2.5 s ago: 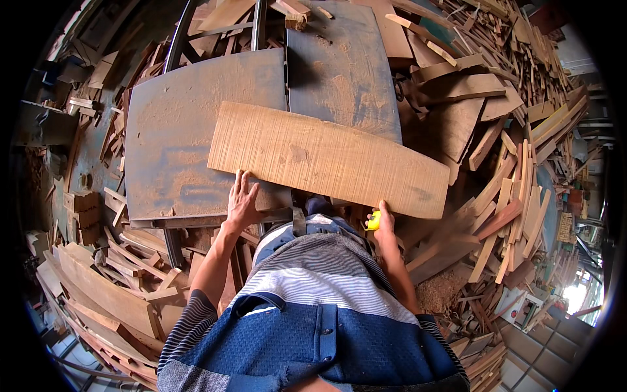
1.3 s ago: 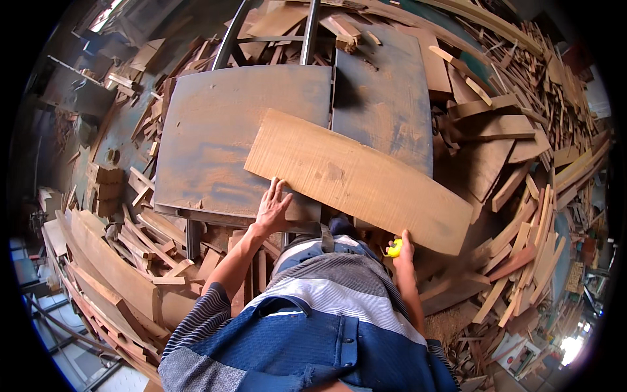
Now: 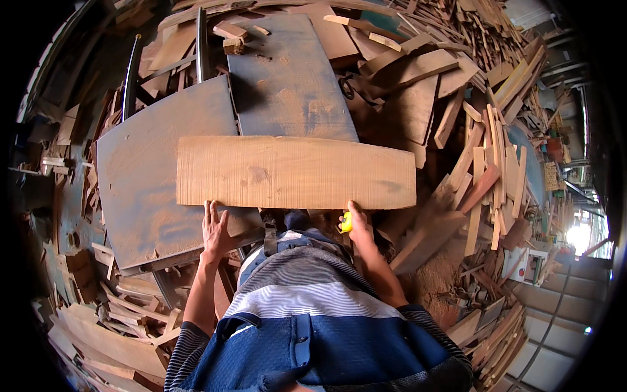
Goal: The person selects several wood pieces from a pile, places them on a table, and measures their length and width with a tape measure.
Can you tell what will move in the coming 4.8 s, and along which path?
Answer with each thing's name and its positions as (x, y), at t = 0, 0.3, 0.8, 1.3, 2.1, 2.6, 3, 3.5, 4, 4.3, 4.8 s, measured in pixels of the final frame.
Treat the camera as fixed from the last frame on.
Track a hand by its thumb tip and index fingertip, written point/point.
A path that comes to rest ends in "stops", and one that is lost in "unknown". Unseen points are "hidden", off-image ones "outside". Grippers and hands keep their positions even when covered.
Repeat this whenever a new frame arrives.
wide light-brown wooden board: (296, 172) (296, 173) (296, 173) (297, 173) (296, 174) (300, 178) (296, 179) (290, 168) (277, 162) (284, 165) (278, 167)
yellow tape measure: (347, 221) (346, 222) (346, 222) (346, 222) (402, 222) (419, 186) (419, 178) (428, 168) (426, 156) stops
left hand: (245, 236)/(226, 212) (243, 236)/(226, 210) (242, 236)/(225, 211) (243, 236)/(226, 210) (218, 211)/(200, 196) (189, 165)/(178, 166) (193, 165)/(176, 164) (164, 151)/(164, 162) (136, 192)/(138, 195) (135, 199)/(138, 200) (135, 201)/(139, 199)
right hand: (350, 201)/(347, 208) (349, 201)/(348, 207) (349, 201)/(347, 207) (349, 201)/(347, 208) (406, 205)/(404, 208) (416, 171)/(416, 174) (412, 163)/(413, 167) (425, 153)/(426, 154) (430, 139)/(428, 135) (430, 134)/(431, 133) (427, 133)/(428, 134)

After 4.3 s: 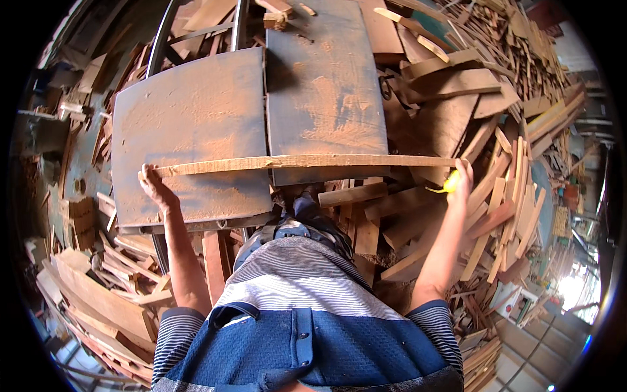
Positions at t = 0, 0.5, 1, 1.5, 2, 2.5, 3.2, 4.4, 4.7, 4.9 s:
wide light-brown wooden board: (306, 162) (299, 163) (292, 170) (288, 184) (289, 195) (293, 194) (284, 192) stops
yellow tape measure: (452, 182) (447, 181) (447, 190) (443, 208) (426, 225) (404, 235) (390, 234) (400, 234) stops
left hand: (144, 167)/(147, 167) (145, 170)/(149, 167) (145, 181)/(152, 175) (152, 201)/(157, 191) (169, 220)/(171, 214) (182, 219)/(191, 219) (192, 217)/(207, 221) (202, 215)/(218, 222) stops
right hand: (461, 159)/(461, 158) (458, 158)/(458, 159) (459, 167)/(461, 165) (455, 187)/(456, 184) (441, 208)/(433, 203) (415, 218)/(407, 215) (402, 217)/(391, 215) (408, 216)/(399, 215) stops

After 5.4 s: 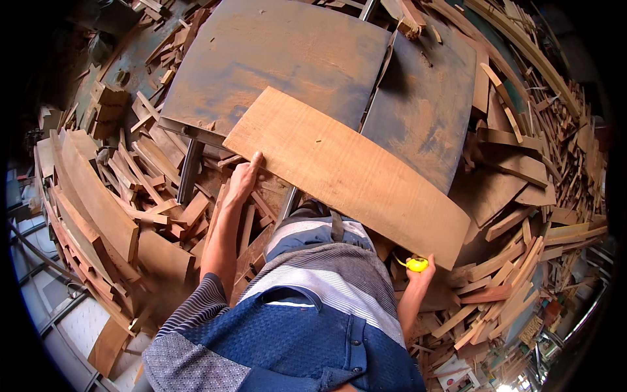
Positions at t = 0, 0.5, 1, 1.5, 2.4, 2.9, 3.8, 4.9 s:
wide light-brown wooden board: (345, 171) (350, 169) (356, 154) (353, 149) (360, 142) (359, 143) (357, 146) (362, 149)
yellow tape measure: (417, 264) (415, 263) (426, 234) (420, 231) (416, 226) stops
left hand: (258, 153)/(259, 172) (254, 122)/(239, 125) (246, 121)/(234, 126) (243, 107)/(234, 101) (246, 102)/(232, 103) (244, 105)/(229, 103) (242, 113)/(230, 117) (226, 111)/(228, 114)
right hand: (434, 253)/(427, 249) (431, 251)/(425, 247) (441, 221)/(435, 218) (435, 217)/(427, 216) (433, 208)/(423, 209) stops

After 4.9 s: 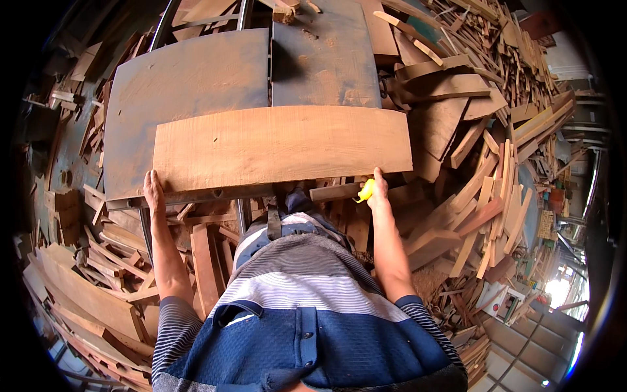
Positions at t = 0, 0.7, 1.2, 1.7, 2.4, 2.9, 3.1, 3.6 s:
wide light-brown wooden board: (282, 145) (268, 145) (265, 145) (271, 142) (293, 145) stops
yellow tape measure: (367, 189) (372, 188) (375, 187) (371, 189) (357, 188) stops
right hand: (376, 166)/(370, 171) (381, 165)/(374, 170) (382, 164)/(375, 170) (379, 167)/(372, 173) (370, 166)/(364, 170) (369, 164)/(362, 169) (368, 163)/(361, 166) (367, 162)/(357, 173)

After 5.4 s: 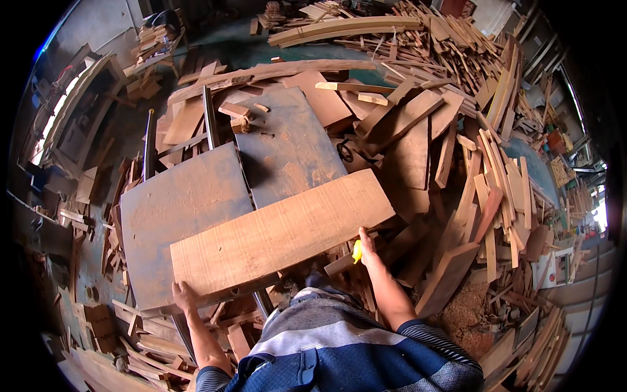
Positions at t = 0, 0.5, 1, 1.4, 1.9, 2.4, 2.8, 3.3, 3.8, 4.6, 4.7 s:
wide light-brown wooden board: (284, 233) (282, 235) (279, 236) (275, 237) (274, 237) (278, 237) (284, 236) (287, 238) (287, 238) (260, 235) (248, 222)
yellow tape measure: (358, 250) (365, 249) (365, 248) (367, 248) (369, 249) (386, 264) (403, 232) (404, 224) (389, 230) (404, 271) (398, 283)
left hand: (181, 280)/(178, 279) (185, 278)/(180, 278) (184, 280)/(183, 283) (183, 278)/(183, 281) (185, 280)/(177, 282) (283, 275)/(290, 276) (280, 262)/(287, 261) (275, 261)/(278, 259) (270, 260)/(275, 261) (267, 257)/(270, 257) (276, 252)/(278, 251)
right hand: (363, 226)/(360, 233) (368, 226)/(365, 232) (366, 226)/(362, 231) (368, 225)/(364, 233) (368, 225)/(364, 235) (382, 248)/(382, 250) (398, 219)/(399, 214) (389, 212)/(397, 212) (378, 214)/(381, 217) (395, 251)/(400, 251) (393, 267)/(391, 268)

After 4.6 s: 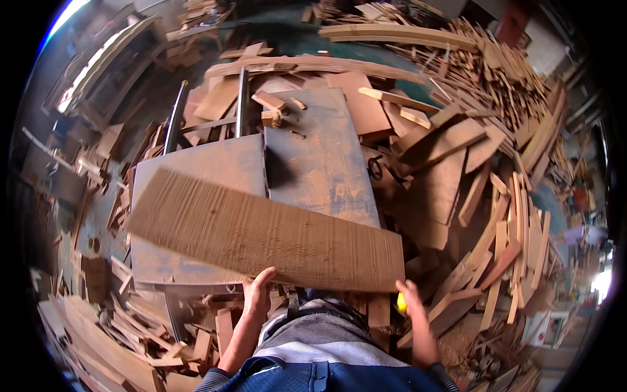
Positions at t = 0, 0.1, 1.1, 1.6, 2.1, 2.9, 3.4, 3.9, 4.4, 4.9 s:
wide light-brown wooden board: (266, 238) (257, 223) (282, 73) stops
yellow tape measure: (402, 303) (394, 313) (404, 212) hidden hidden (375, 361) (373, 369) (375, 360) (377, 349) hidden
left hand: (268, 270)/(271, 269) (276, 270)/(279, 268) (311, 266)/(308, 248) (301, 293)/(300, 280) (311, 314)/(313, 310) (374, 325)/(372, 316) (384, 321)/(382, 312) (384, 294)/(384, 282) (382, 277)/(382, 267) (381, 212)/(383, 207)
right hand: (398, 282)/(403, 281) (393, 297)/(390, 296) (394, 189)/(394, 182) (360, 323)/(359, 323) (339, 343)/(336, 344) (377, 348)/(375, 350) (378, 356)/(376, 356) (368, 347)/(366, 346) (382, 337)/(380, 333) (393, 332)/(387, 331)

